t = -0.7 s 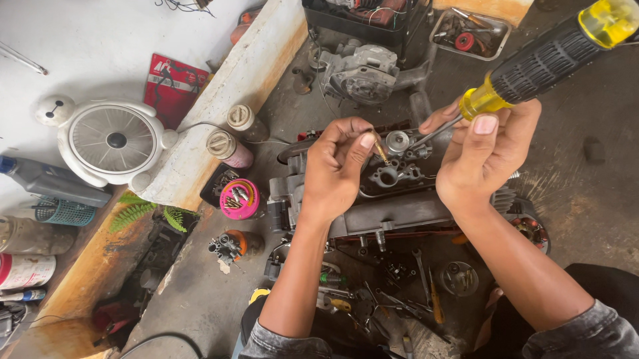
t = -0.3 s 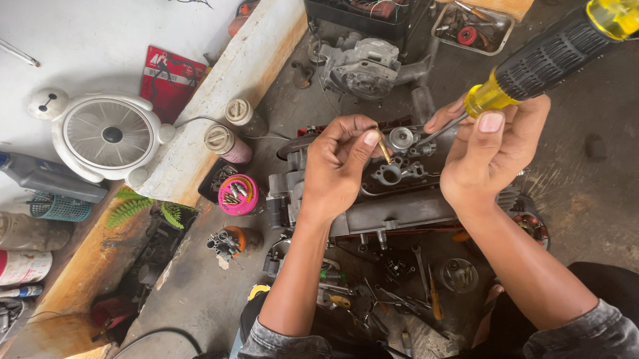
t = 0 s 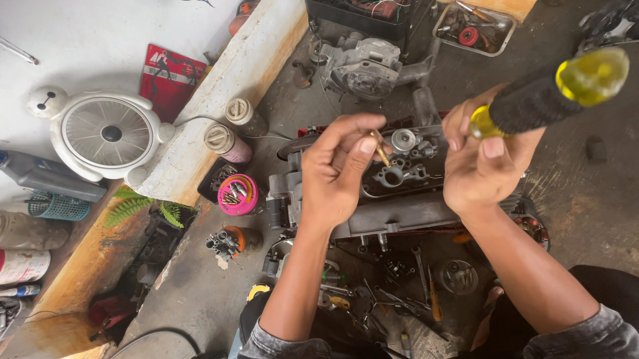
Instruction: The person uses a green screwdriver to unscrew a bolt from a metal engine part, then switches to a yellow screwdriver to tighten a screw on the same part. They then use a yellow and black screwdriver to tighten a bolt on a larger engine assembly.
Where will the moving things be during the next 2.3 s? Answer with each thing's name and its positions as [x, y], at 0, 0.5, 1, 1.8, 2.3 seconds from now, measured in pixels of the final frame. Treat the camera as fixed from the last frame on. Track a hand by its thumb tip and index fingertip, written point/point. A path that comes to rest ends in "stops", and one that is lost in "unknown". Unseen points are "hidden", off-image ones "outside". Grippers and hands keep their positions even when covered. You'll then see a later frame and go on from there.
yellow and black screwdriver: [532, 102] [471, 218] [488, 217] [479, 227] [485, 220]
small brass jet tube: [380, 151] [394, 157] [403, 157] [405, 161] [396, 158]
left hand: [371, 141]/[381, 123] [372, 152]/[371, 143] [379, 153]/[385, 148] [388, 150]/[404, 148] [386, 161]/[392, 150]
right hand: [485, 136]/[494, 108] [401, 163]/[402, 152] [417, 162]/[415, 154] [416, 170]/[411, 159] [420, 161]/[418, 150]

